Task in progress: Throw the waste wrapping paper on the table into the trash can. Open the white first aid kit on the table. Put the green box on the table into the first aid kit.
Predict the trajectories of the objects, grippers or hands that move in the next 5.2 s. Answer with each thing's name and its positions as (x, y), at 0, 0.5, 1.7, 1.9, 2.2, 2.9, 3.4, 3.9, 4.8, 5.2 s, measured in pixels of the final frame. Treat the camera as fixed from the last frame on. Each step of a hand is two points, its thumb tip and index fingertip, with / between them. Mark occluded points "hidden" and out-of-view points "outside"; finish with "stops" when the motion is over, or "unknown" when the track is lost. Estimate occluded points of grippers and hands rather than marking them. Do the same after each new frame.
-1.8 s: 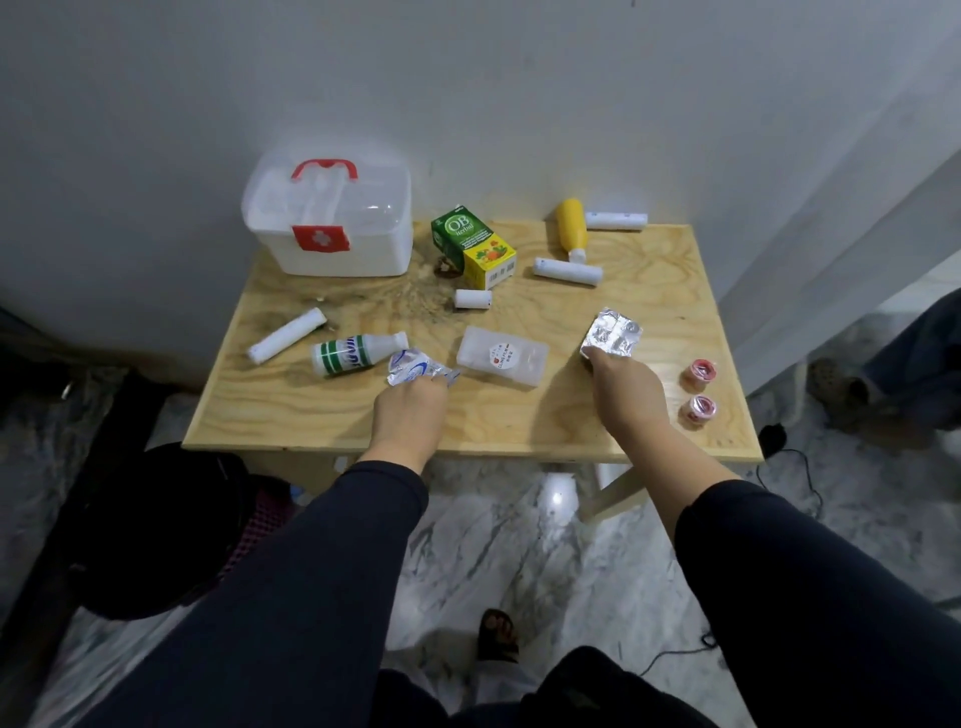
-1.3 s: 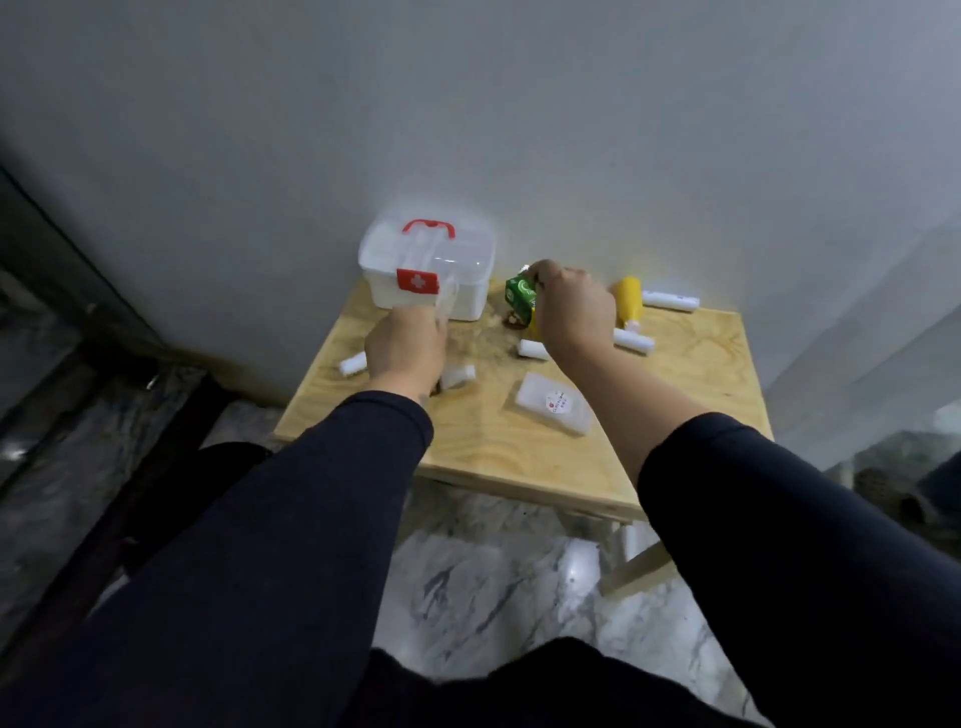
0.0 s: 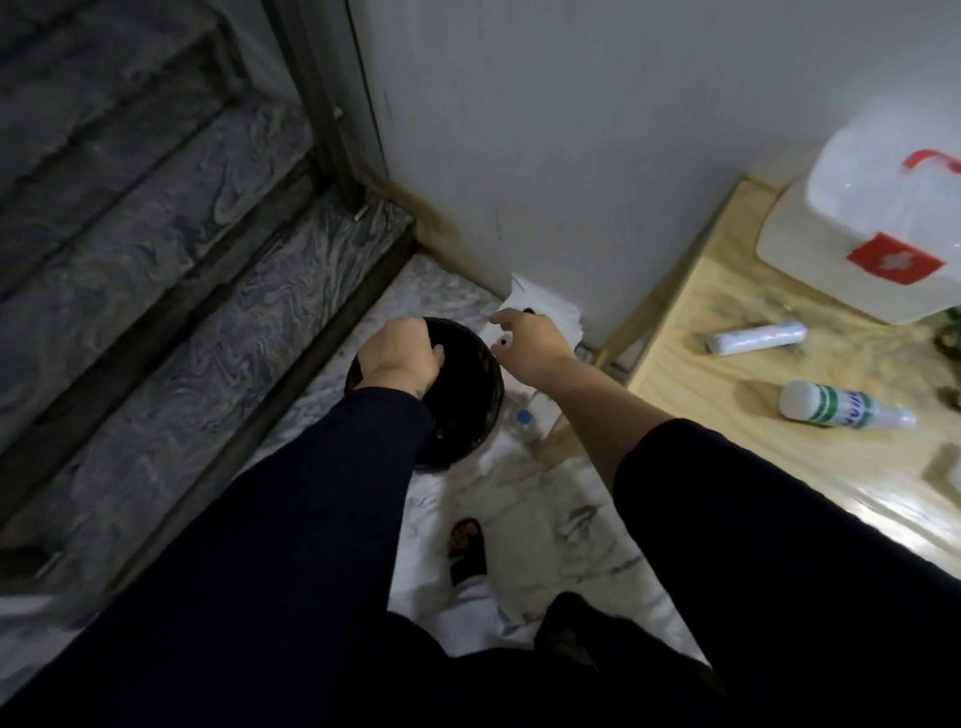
white first aid kit with clear lid: (878, 225) (878, 225) (892, 233) (921, 228) (955, 215) (960, 202) outside outside (918, 216) (918, 216)
green and yellow box: outside outside outside outside outside outside outside outside outside (914, 250)
left hand: (436, 341)/(419, 342) (683, 250)/(684, 205) (857, 224)/(933, 158) (919, 199)/outside outside outside outside outside (862, 238)/(835, 158) (865, 242)/(836, 160)
right hand: (496, 342)/(495, 315) (762, 276)/(759, 236) (887, 303)/(902, 256) (947, 264)/outside outside (960, 289)/outside outside outside outside (908, 264)/(922, 238)

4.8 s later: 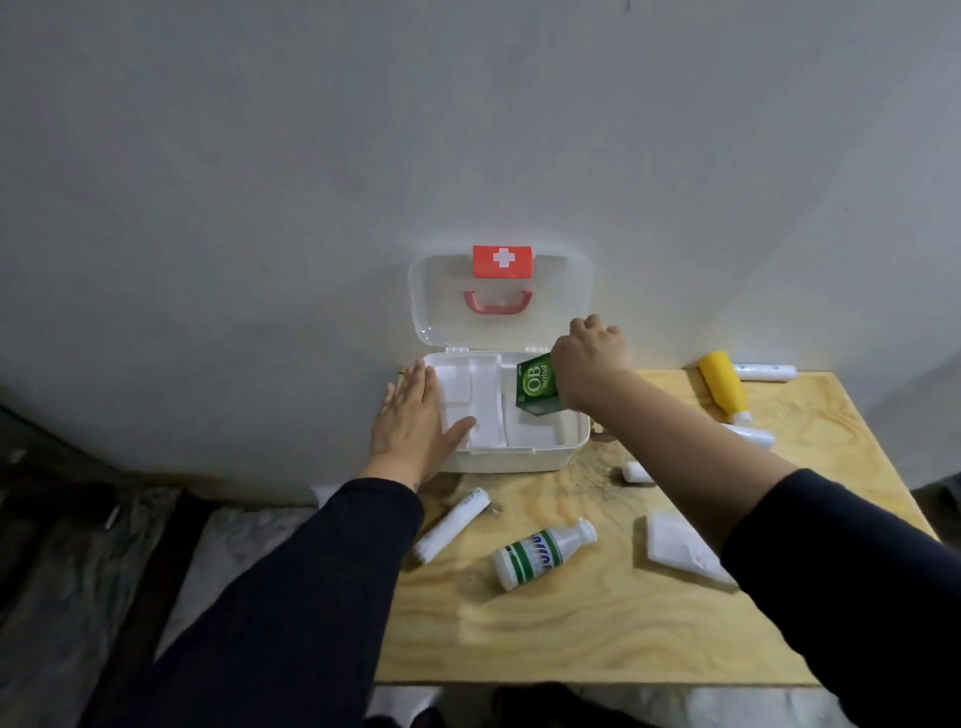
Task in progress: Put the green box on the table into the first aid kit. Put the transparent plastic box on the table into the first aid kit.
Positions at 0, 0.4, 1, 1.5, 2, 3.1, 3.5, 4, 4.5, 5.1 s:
green and yellow box: (541, 381) (513, 399) (513, 401) (513, 411) (513, 420) stops
transparent plastic box: (688, 546) (688, 546) (688, 546) (688, 546) (711, 559) (591, 401) (526, 397) (510, 394) stops
white bottle with green label: (542, 554) (542, 554) (542, 554) (542, 554) (542, 554) (542, 554) (542, 554) (542, 554) (542, 554) (560, 541)
left hand: (471, 411)/(423, 358) (473, 415)/(423, 361) (474, 416)/(425, 362) (550, 416)/(539, 370) (587, 477)/(578, 416) (493, 432)/(442, 378) (493, 437)/(433, 372) (492, 441)/(441, 385) (488, 437)/(458, 391) (483, 436)/(454, 392)
right hand: (563, 374)/(566, 350) (521, 406)/(521, 380) (516, 420)/(521, 374) (626, 444)/(622, 414) (720, 583)/(733, 520) (598, 411)/(602, 359) (540, 414)/(543, 367) (503, 410)/(506, 371) (583, 488)/(578, 475) (607, 541)/(595, 515)

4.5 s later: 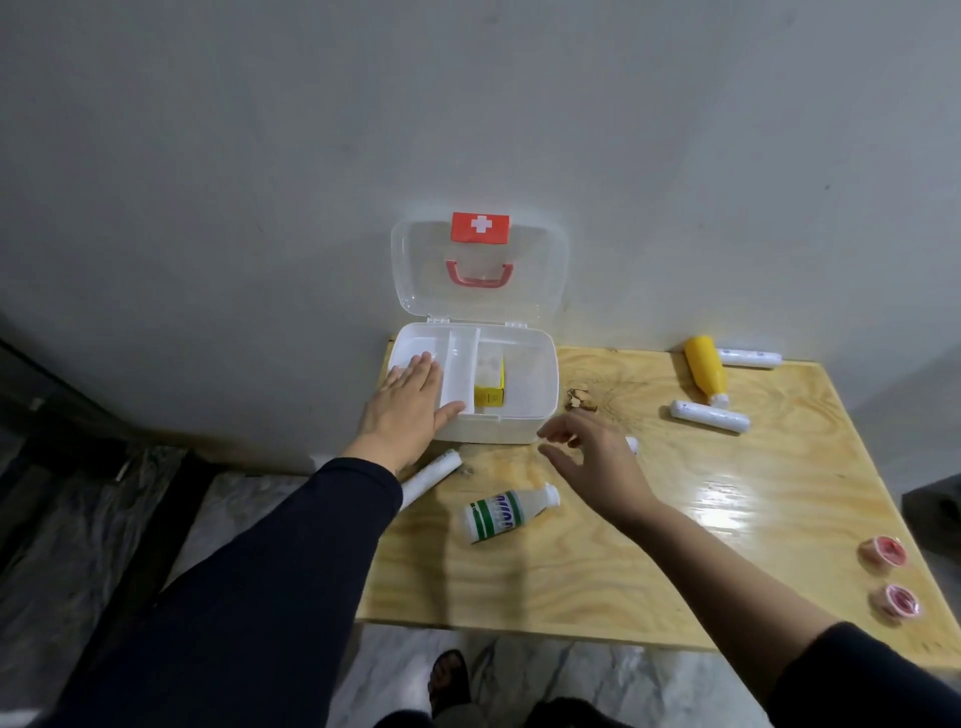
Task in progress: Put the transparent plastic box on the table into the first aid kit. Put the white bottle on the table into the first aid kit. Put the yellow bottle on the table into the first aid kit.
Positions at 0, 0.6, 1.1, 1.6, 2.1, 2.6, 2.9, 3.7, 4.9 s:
white bottle with green label: (508, 512) (522, 501) (578, 392) (522, 369) (530, 356) stops
yellow bottle with white cap: (706, 368) (706, 368) (706, 368) (706, 368) (706, 368) (706, 368) (706, 368) (720, 350) (532, 376)
left hand: (459, 398)/(435, 356) (454, 398)/(431, 356) (455, 398)/(431, 356) (455, 398)/(431, 357) (481, 353)/(450, 342) (662, 389)/(651, 367) (696, 395)/(676, 379) (698, 379)/(671, 364) (517, 397)/(474, 343)
right hand: (543, 450)/(539, 437) (565, 503)/(556, 478) (598, 363)/(596, 331) (533, 345)/(524, 321) (551, 338)/(552, 325) (737, 405)/(733, 397) (743, 395)/(749, 381) (752, 355)/(744, 343) (529, 342)/(536, 321)

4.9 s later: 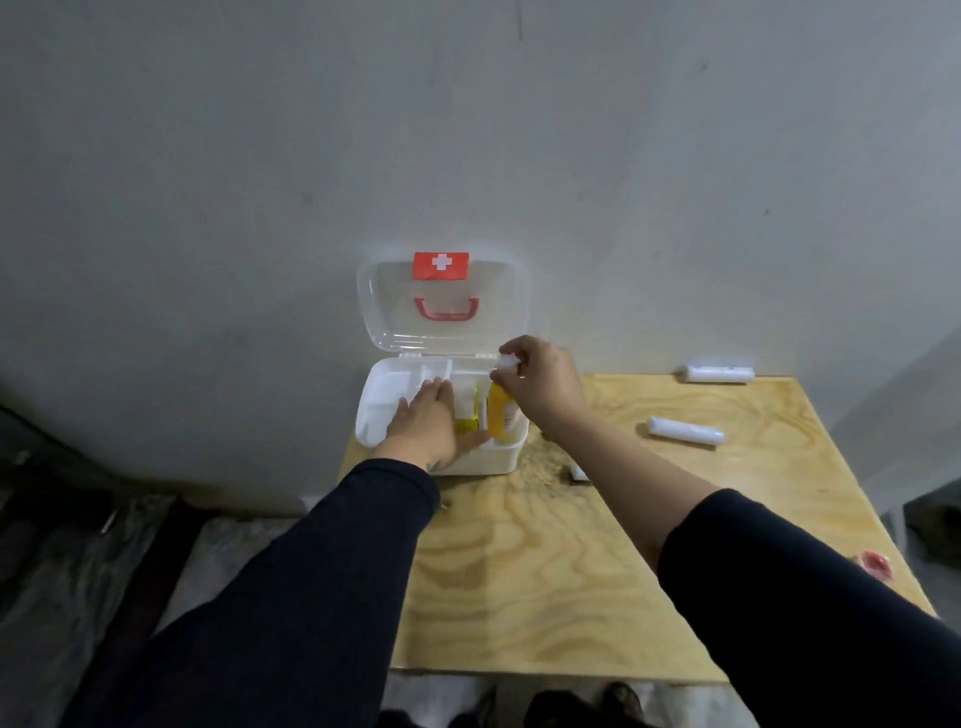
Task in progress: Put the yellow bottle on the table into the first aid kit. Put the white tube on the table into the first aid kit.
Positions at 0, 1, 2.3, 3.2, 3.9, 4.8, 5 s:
long white tube: (719, 374) (719, 374) (667, 407) (564, 309) (450, 404) stops
long white tube: (686, 432) (686, 432) (679, 424) (585, 340) (453, 416) (465, 428) (465, 428)
left hand: (489, 427)/(446, 375) (604, 369)/(595, 344) (662, 414)/(638, 393) (530, 362)/(528, 330) (439, 433)/(396, 388) stops
right hand: (496, 372)/(504, 351) (652, 389)/(647, 361) (671, 414)/(668, 389) (562, 325)/(575, 287) (449, 423)/(446, 384) (580, 450)/(563, 426) (582, 481)/(566, 465)

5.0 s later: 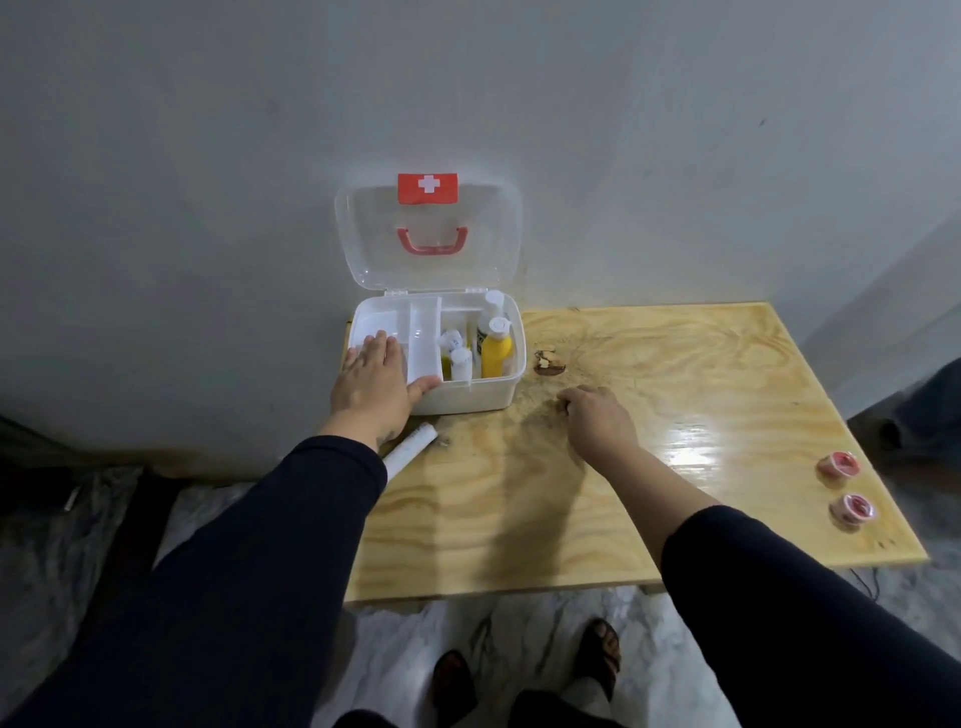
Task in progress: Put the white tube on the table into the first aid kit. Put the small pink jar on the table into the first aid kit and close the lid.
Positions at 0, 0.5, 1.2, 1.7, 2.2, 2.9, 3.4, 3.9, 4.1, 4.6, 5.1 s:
short white roll: hidden (445, 473) (464, 463) (603, 400) (517, 386) (396, 366) stops
long white tube: (408, 449) (408, 449) (434, 453) (581, 376) (439, 314) (414, 319) (426, 350) stops
small pink jar: (839, 467) (839, 467) (839, 467) (839, 467) (839, 467) (839, 467) (839, 467) (844, 470) (846, 471) (851, 473) (813, 411)
small pink jar: (853, 510) (853, 510) (853, 510) (853, 510) (853, 510) (853, 510) (853, 510) hidden hidden hidden (802, 419)
left hand: (434, 372)/(386, 331) (437, 372)/(386, 330) (438, 371)/(390, 329) (438, 371)/(384, 317) (422, 376)/(347, 322) (425, 376)/(350, 325) (427, 370)/(357, 308) (614, 346)/(595, 319) (703, 393)/(676, 369) (774, 460)/(744, 437) (737, 432)/(710, 406)
right hand: (579, 409)/(561, 396) (452, 473)/(435, 459) (466, 464)/(438, 431) (606, 405)/(605, 377) (451, 328)/(461, 323) (378, 336)/(410, 350) (429, 319)/(419, 315) (685, 347)/(671, 334) (791, 408)/(769, 388) (837, 484)/(816, 460) (791, 427)/(762, 403)

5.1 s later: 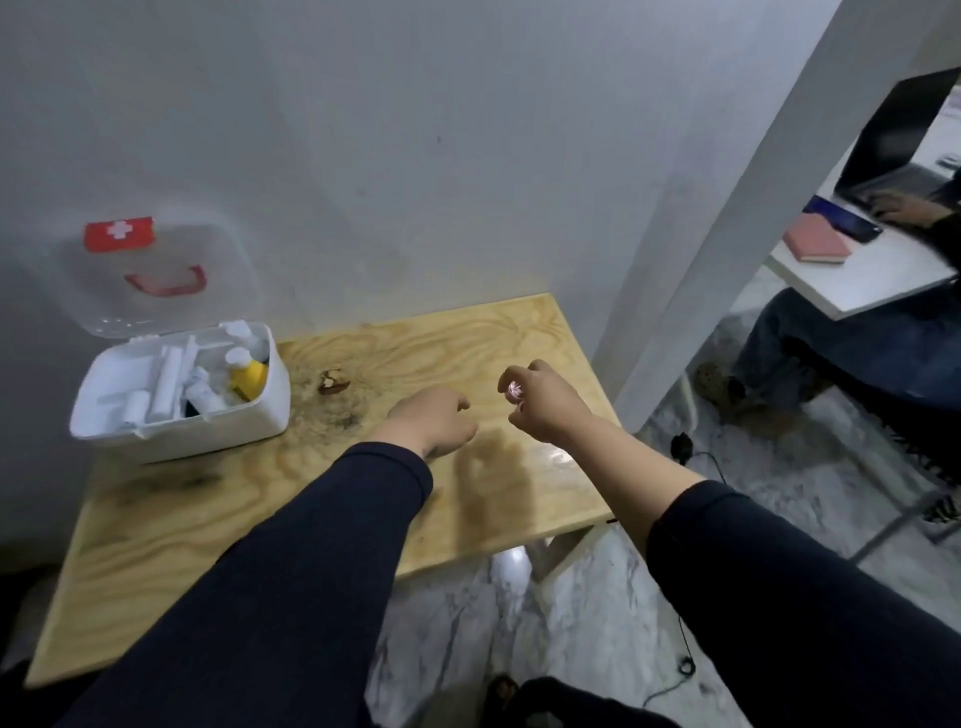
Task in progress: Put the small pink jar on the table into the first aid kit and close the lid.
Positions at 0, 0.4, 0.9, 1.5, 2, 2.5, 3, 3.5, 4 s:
white first aid kit with clear lid: (173, 357) (173, 357) (173, 357) (173, 357) (173, 357) (174, 353) (190, 382) (197, 375) (206, 359)
small pink jar: (515, 392) (259, 332) (16, 346) (9, 363) outside stops
small pink jar: (521, 399) (291, 345) (87, 363) (96, 382) (93, 373) (93, 373) hidden hidden hidden
left hand: (473, 421)/(464, 400) (244, 371)/(251, 350) (143, 422)/(92, 361) (146, 425)/(118, 373) (76, 312)/(20, 272) (40, 265)/(33, 241) (93, 361)/(98, 340) (160, 393)/(124, 337) (172, 380)/(130, 317)
right hand: (522, 408)/(501, 390) (305, 352)/(285, 329) (115, 370)/(91, 353) (106, 367)/(97, 360) (139, 284)/(117, 270) (161, 255)/(147, 228) (216, 391)/(179, 359) (177, 398)/(192, 336) (193, 385)/(202, 322)

